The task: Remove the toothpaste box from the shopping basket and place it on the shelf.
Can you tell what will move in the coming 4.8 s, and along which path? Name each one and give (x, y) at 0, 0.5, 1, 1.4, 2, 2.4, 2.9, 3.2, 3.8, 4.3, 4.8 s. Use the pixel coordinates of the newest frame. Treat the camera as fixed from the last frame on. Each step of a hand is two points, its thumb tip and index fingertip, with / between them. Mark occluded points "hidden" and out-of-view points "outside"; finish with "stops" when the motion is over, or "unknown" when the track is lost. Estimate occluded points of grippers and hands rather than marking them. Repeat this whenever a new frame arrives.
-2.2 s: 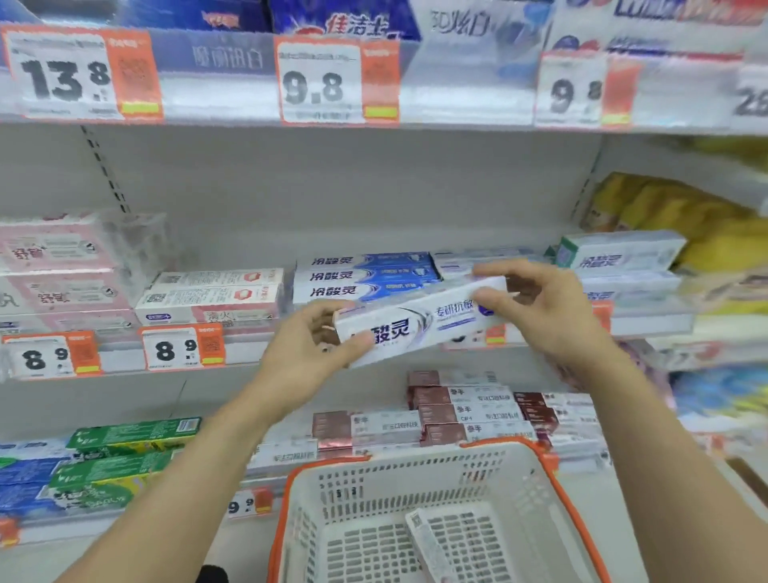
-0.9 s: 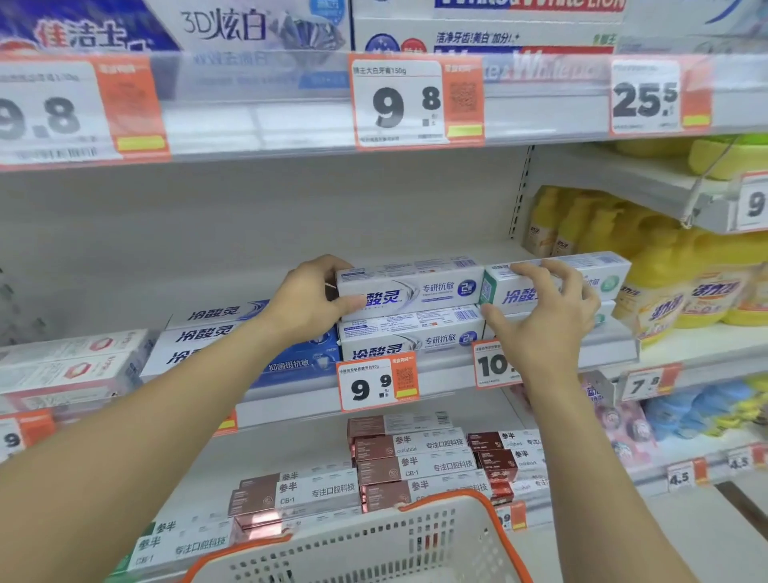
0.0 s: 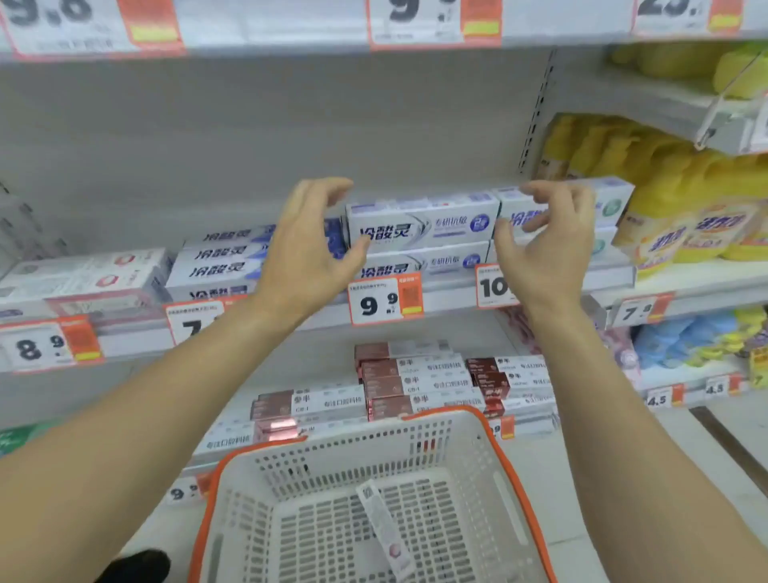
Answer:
pink and white toothpaste box: (385, 529) (385, 529) (385, 578) (380, 514) (237, 449) (111, 297) outside outside outside outside outside
left hand: (362, 241)/(346, 190) (327, 573)/(331, 580) (358, 582)/(365, 521) (352, 533)/(358, 524) (162, 408)/(173, 390) outside outside outside outside outside outside
right hand: (506, 217)/(521, 191) (392, 553)/(407, 538) (396, 560)/(402, 561) (397, 456)/(396, 453) (256, 478)/(282, 447) (135, 300)/(149, 275) outside/(0, 131) outside outside outside outside

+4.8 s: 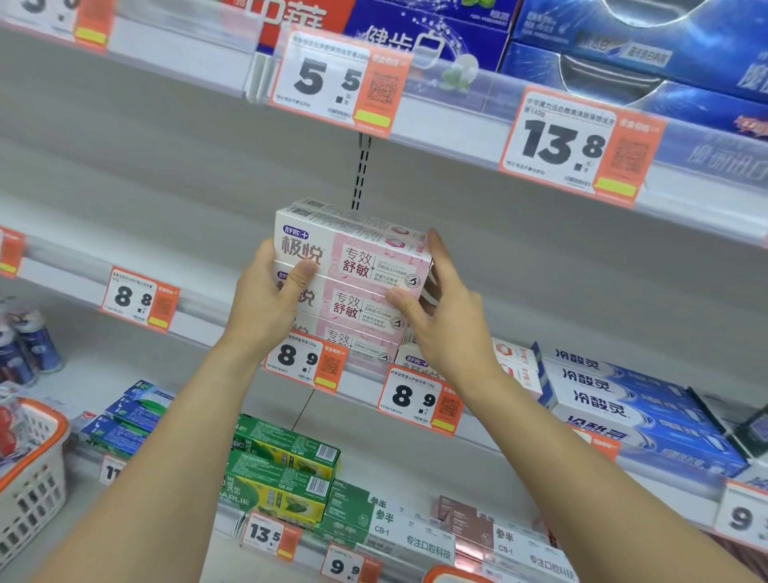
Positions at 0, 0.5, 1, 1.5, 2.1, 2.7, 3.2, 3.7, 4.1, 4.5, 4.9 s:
left hand: (310, 256)/(303, 248) (312, 254)/(305, 251) (284, 236)/(248, 210) (536, 349)/(549, 321) (644, 436)/(633, 380) (672, 438)/(642, 381) outside outside outside outside (740, 575)/(721, 542)
right hand: (392, 291)/(429, 232) (389, 291)/(429, 232) (456, 357)/(452, 323) (561, 403)/(576, 380) (759, 464)/outside (757, 460)/outside outside outside outside outside outside

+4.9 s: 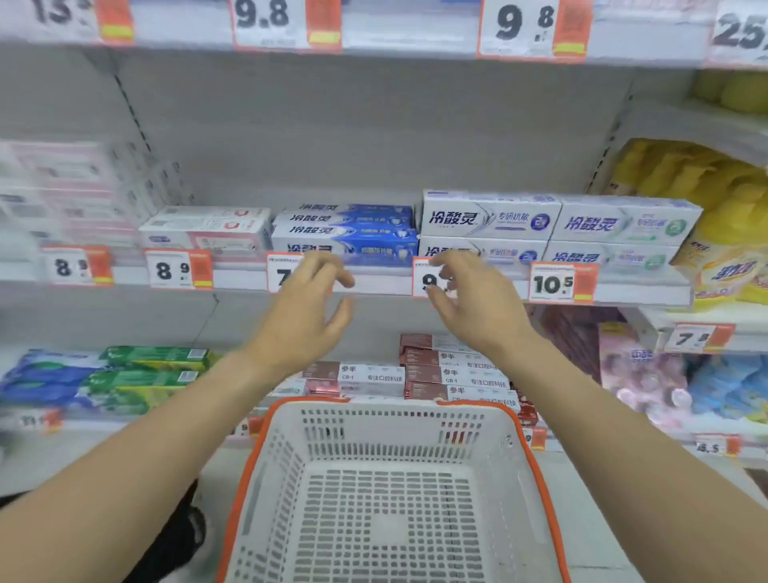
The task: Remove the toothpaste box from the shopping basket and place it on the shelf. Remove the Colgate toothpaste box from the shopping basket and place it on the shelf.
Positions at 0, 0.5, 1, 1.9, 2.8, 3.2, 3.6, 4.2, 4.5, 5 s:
white shopping basket with orange rim: (390, 511) (398, 515) (335, 459) stops
left hand: (350, 300)/(350, 287) (164, 480)/(168, 466) outside outside outside outside outside outside outside outside
right hand: (433, 289)/(433, 263) (229, 467)/(238, 443) outside outside outside outside outside outside outside outside

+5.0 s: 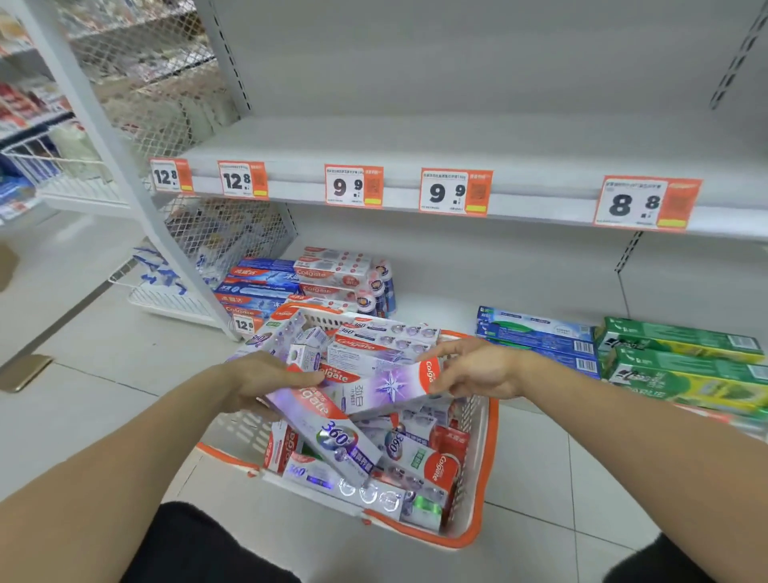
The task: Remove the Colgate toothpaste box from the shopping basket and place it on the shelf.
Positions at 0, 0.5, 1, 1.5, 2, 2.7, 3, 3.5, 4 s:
Colgate box with purple star: (384, 389) (367, 460) (431, 400) (476, 322) (637, 275) (641, 202) (629, 205) (678, 173) (640, 297)
Colgate 360 toothpaste box: (324, 430) (302, 375) (322, 420) (366, 437) stops
left hand: (324, 377)/(303, 389) (269, 345)/(271, 361) (296, 426)/(293, 397) (395, 334)/(396, 341) (610, 334)/(607, 308) (628, 179)/(595, 191) (605, 181)/(597, 173) (603, 167)/(607, 174) (608, 256)/(594, 232)
right hand: (431, 394)/(412, 367) (406, 495)/(401, 443) (458, 362)/(462, 354) (543, 301)/(546, 298) (684, 258)/(662, 228) (646, 266)/(676, 203) (671, 270)/(684, 234) (743, 190)/(701, 202) (639, 263)/(617, 228)

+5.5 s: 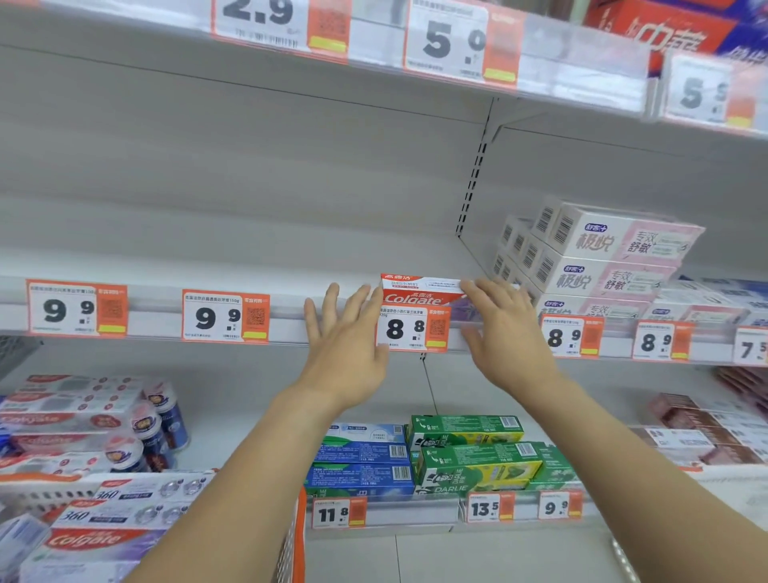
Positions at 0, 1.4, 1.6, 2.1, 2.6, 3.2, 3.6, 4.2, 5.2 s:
Colgate box with purple star: hidden (117, 568) (121, 565) (220, 524) (233, 518) (267, 489) (254, 406) (415, 228) (446, 275)
Colgate 360 toothpaste box: hidden hidden hidden outside outside (113, 582) outside stops
left hand: (383, 338)/(379, 278) outside/(74, 506) outside/(80, 506) outside/(91, 575) outside/(95, 553) (86, 566)/(98, 551) (149, 434)/(180, 434) (369, 240)/(351, 206) (362, 273)/(362, 262)
right hand: (469, 329)/(468, 287) outside/(203, 517) outside/(210, 513) (215, 547)/(244, 487) (221, 510)/(263, 493) (264, 448)/(282, 463) (293, 386)/(295, 386) (453, 231)/(466, 198) (411, 296)/(407, 282)

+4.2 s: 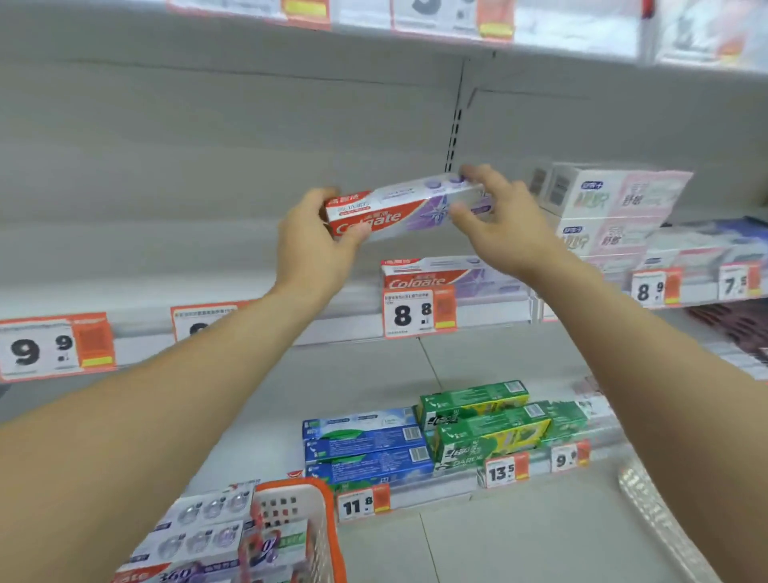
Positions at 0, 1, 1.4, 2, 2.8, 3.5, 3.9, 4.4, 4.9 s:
Colgate box with purple star: (408, 208) (442, 252) stops
Colgate box with purple star: outside outside outside outside outside (218, 327) (409, 203) (433, 235) (457, 238)
left hand: (366, 226)/(340, 192) (366, 263)/(363, 252) outside/(121, 557) outside outside (201, 382)/(195, 338) (380, 228)/(367, 199) (395, 244)/(388, 232) (298, 297)/(310, 289)
right hand: (452, 206)/(460, 170) (418, 279)/(411, 265) (224, 532)/(233, 487) outside/(184, 510) outside (286, 279)/(351, 236) (451, 194)/(454, 172) (438, 251)/(440, 235) (350, 269)/(350, 272)

